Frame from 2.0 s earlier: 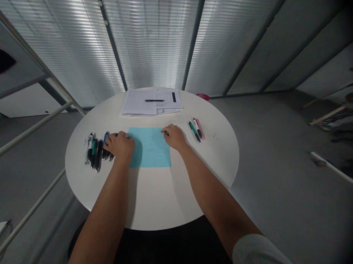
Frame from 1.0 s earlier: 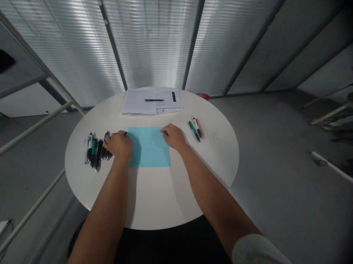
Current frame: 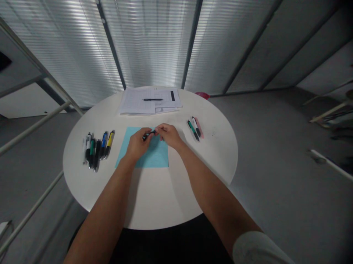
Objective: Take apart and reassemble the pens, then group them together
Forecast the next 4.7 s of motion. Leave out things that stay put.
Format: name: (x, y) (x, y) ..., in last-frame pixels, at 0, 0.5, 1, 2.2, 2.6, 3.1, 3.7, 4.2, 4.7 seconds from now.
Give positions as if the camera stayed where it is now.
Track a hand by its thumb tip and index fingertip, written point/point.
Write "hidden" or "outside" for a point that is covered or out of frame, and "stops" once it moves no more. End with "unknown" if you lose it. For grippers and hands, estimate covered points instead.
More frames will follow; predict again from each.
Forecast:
black pen barrel: (151, 133) (154, 125) (152, 125) stops
left hand: (152, 135)/(152, 131) (140, 128)/(140, 129) (136, 128)/(135, 127) (136, 128)/(135, 127) (136, 127)/(134, 128) stops
right hand: (155, 127)/(156, 131) (168, 118)/(167, 122) (167, 118)/(168, 126) (164, 120)/(165, 128) (164, 121)/(165, 128) (164, 123)/(165, 127) (164, 125)/(163, 125) (163, 122)/(164, 125) (164, 126)/(163, 124)

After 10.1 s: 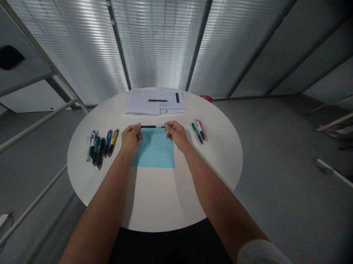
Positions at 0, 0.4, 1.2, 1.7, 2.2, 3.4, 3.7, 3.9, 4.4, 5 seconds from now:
black pen barrel: (153, 127) (156, 127) (156, 126) (157, 127) (156, 127) (155, 127) (156, 127) (159, 125) (172, 121) (172, 128)
right hand: (165, 125)/(165, 126) (167, 125)/(168, 123) (170, 120)/(167, 125) (168, 123)/(168, 125) (168, 122)/(167, 127) (168, 121)/(166, 127) (167, 125)/(168, 124) (172, 123)/(172, 123) (186, 115)/(184, 120) (180, 117)/(179, 123)

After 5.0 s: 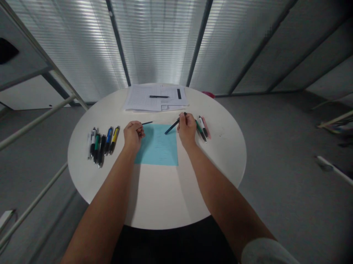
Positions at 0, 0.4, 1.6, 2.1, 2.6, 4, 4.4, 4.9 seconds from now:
black pen barrel: (175, 125) (175, 124) (168, 127) (168, 127) (169, 130) stops
thin pen ink refill: (149, 122) (150, 123) (154, 126) (156, 132) hidden (158, 138) (157, 139) (155, 138)
left hand: (142, 126)/(140, 125) (142, 126)/(140, 125) (144, 126)/(145, 124) (145, 126)/(146, 122) (151, 127)/(154, 121) (158, 128)/(157, 129) (157, 128)/(156, 129) (153, 129)/(152, 127)
right hand: (183, 113)/(182, 120) (179, 116)/(178, 117) (167, 130)/(164, 126) (165, 130)/(162, 127) (159, 132)/(157, 129) (160, 128)/(160, 130) (160, 128)/(160, 130) (162, 127)/(162, 127)

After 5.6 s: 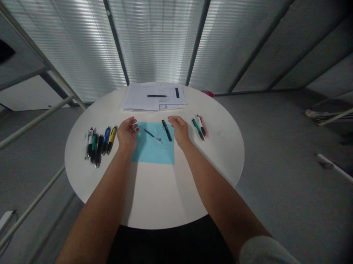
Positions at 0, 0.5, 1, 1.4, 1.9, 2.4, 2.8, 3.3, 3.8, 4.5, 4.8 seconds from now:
black pen barrel: (167, 131) (167, 131) (167, 131) (164, 127) (161, 127) (165, 124) (175, 116) (178, 116) (178, 116) (168, 120) (165, 124)
thin pen ink refill: (153, 136) (153, 136) (152, 136) (154, 136) (155, 135) (156, 135) (154, 130) (154, 129) (154, 129) (153, 129) (151, 129)
left hand: (130, 121)/(133, 119) (123, 122)/(129, 119) (146, 135)/(152, 131) (151, 137)/(153, 133) (154, 137)/(154, 136) (154, 135)/(154, 135) (152, 130)/(153, 132) stops
right hand: (171, 118)/(168, 119) (177, 116)/(174, 117) (172, 122)/(170, 119) (164, 130)/(165, 126) (163, 131)/(163, 129) (165, 124)/(164, 126) (177, 114)/(175, 118) (180, 113)/(180, 117) (180, 113)/(181, 119) (172, 119)/(174, 118) (178, 119)/(172, 122)

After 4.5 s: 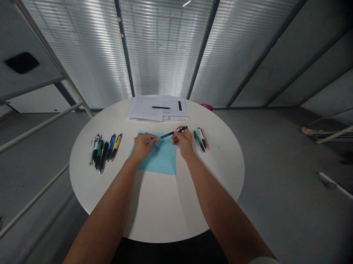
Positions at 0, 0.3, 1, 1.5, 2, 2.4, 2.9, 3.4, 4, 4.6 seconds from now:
black pen barrel: (174, 132) (171, 136) (163, 138) (165, 135) (174, 130) (172, 132) (170, 132) (168, 134) (165, 136) (164, 136)
thin pen ink refill: (157, 139) (155, 138) (150, 130) hidden hidden hidden hidden hidden hidden hidden
left hand: (158, 139)/(158, 140) (157, 138)/(158, 139) (153, 132)/(154, 132) (156, 134)/(156, 131) (149, 142)/(154, 137) (152, 144)/(155, 141) (152, 138)/(152, 138) (149, 128)/(147, 132) (151, 129)/(148, 133) (152, 130)/(150, 134)
right hand: (176, 130)/(178, 129) (181, 131)/(175, 133) (169, 138)/(167, 139) (165, 140)/(164, 138) (174, 134)/(172, 133) (173, 136)/(171, 136) (171, 136)/(169, 137) (170, 138)/(167, 138) stops

